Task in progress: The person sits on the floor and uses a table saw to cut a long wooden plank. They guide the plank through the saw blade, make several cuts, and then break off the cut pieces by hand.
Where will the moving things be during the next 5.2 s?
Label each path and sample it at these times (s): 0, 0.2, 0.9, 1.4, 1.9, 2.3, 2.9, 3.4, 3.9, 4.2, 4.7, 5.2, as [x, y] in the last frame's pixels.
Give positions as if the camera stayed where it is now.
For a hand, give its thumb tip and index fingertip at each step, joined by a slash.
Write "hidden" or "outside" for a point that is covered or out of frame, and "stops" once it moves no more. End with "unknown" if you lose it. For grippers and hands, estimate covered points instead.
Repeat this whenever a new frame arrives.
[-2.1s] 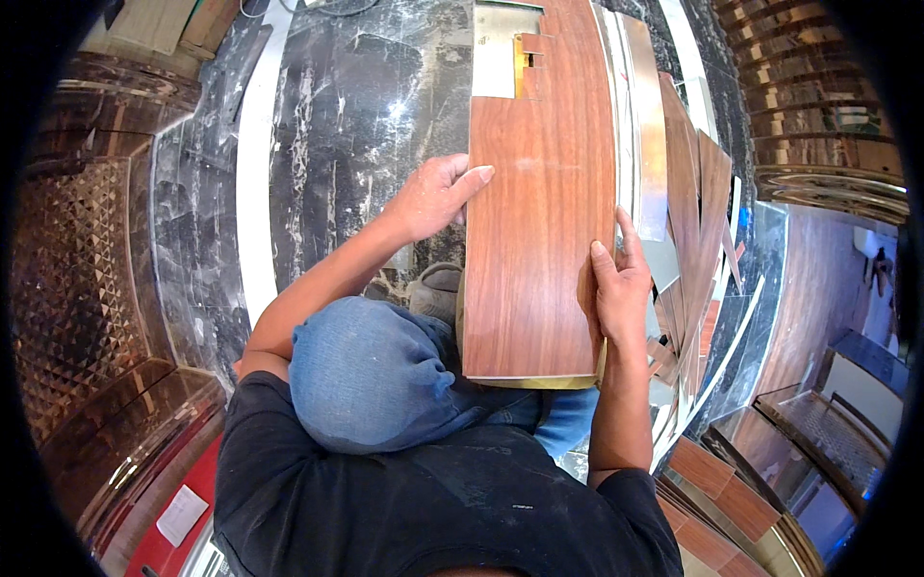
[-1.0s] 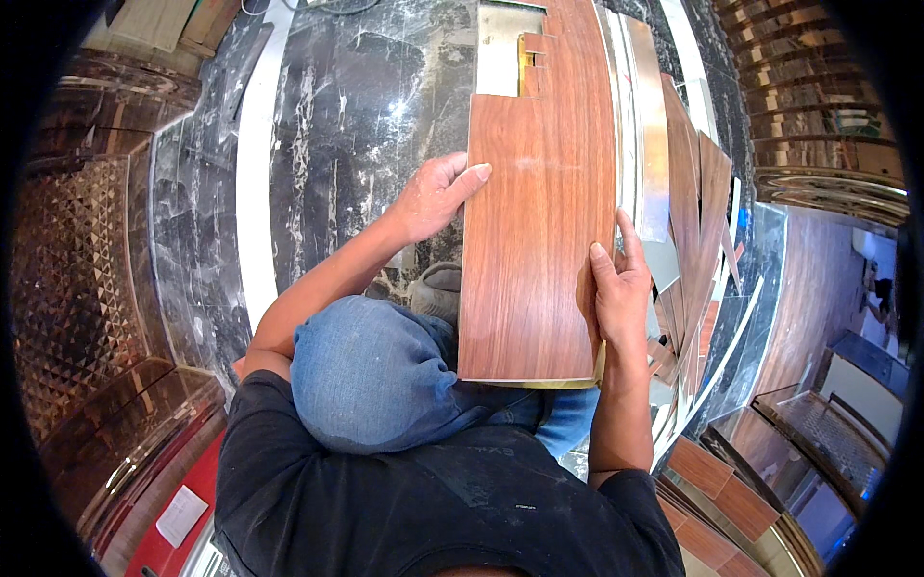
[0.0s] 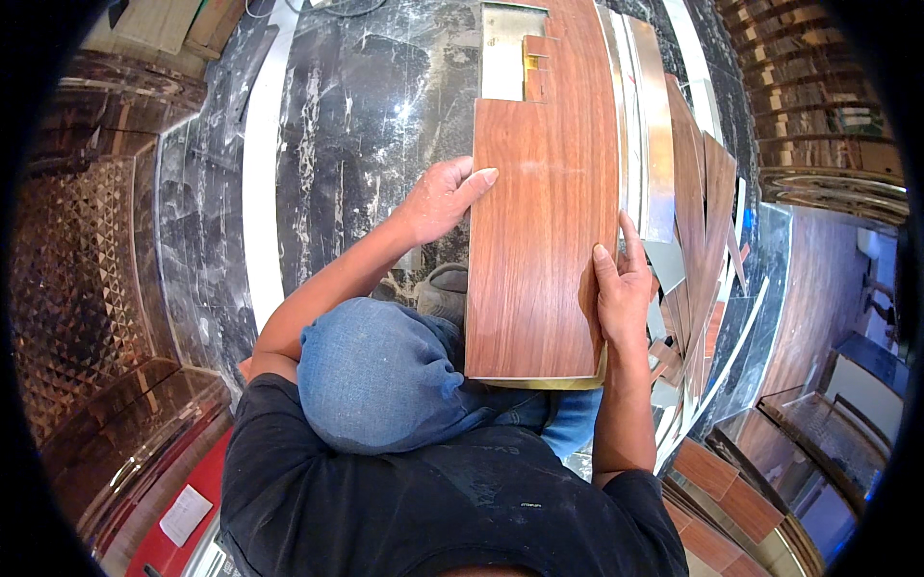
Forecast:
left hand: [493, 174]/[493, 183] [495, 173]/[493, 185] [492, 173]/[490, 186] [494, 178]/[488, 193] [492, 184]/[485, 199] [496, 180]/[480, 203] [496, 175]/[488, 193] [495, 173]/[493, 187] [496, 174]/[487, 193] stops

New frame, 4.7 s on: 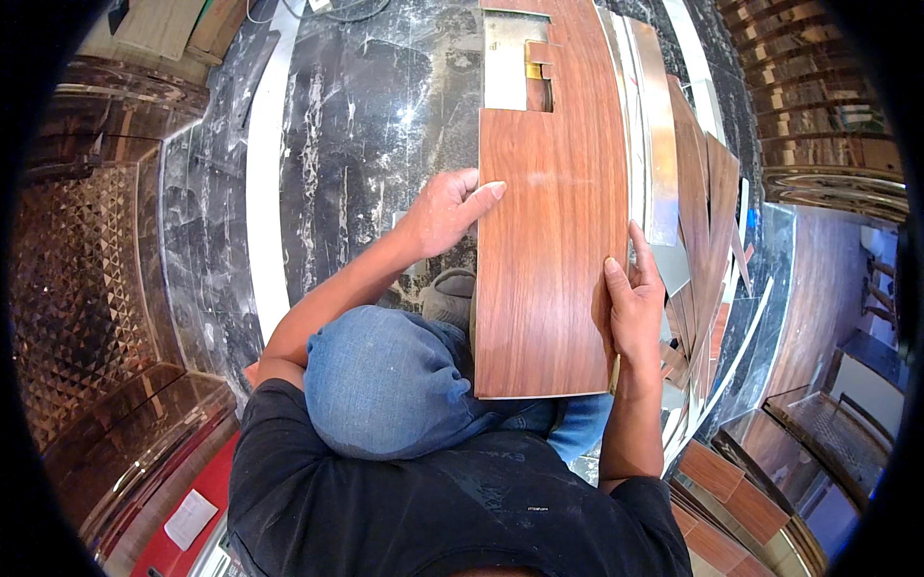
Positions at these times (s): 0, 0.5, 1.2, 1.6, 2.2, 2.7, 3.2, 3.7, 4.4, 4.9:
long notched reddish-brown wooden plank: [557, 192] [554, 193] [555, 203] [558, 201] [576, 204] [591, 209] [645, 163] [603, 42] [528, 24] [500, 17]
left hand: [503, 187]/[493, 204] [501, 189]/[494, 201] [500, 205]/[498, 219] [502, 207]/[498, 220] [506, 218]/[487, 248] [469, 170]/[466, 203] outside/[465, 11] outside [367, 52]/[349, 43] [396, 72]/[391, 58]

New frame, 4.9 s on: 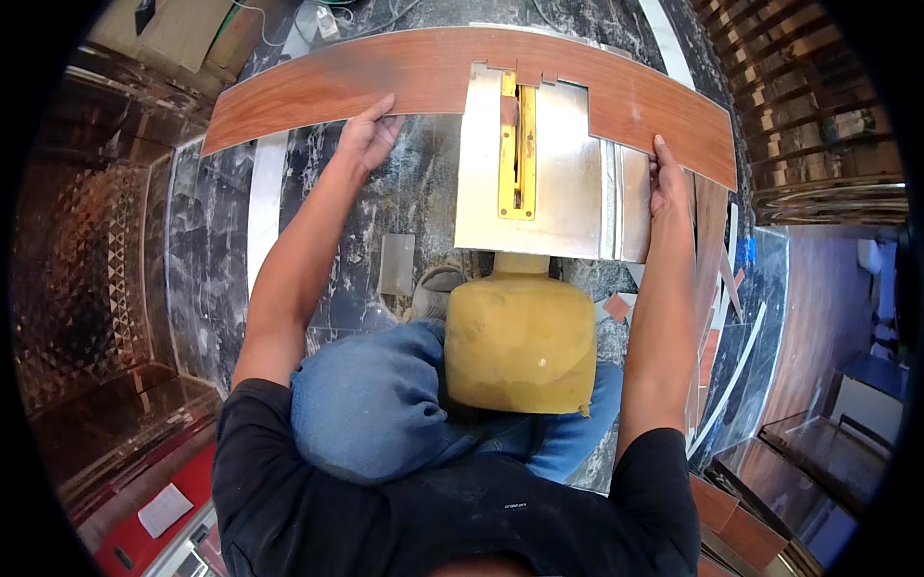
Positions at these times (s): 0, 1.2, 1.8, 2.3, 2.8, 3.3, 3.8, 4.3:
long notched reddish-brown wooden plank: [484, 48] [478, 79] [481, 71] [480, 71] [480, 73] [478, 72] [480, 59] [472, 75]
left hand: [390, 98]/[387, 85] [379, 141]/[381, 131] [380, 131]/[380, 120] [377, 134]/[379, 123] [376, 136]/[375, 125] [373, 135]/[373, 123] [375, 114]/[373, 105] [366, 140]/[367, 131]
right hand: [657, 138]/[653, 146] [665, 173]/[662, 175] [661, 159]/[657, 162] [661, 161]/[656, 162] [659, 163]/[655, 165] [658, 163]/[654, 163] [651, 144]/[647, 150] [653, 165]/[646, 169]

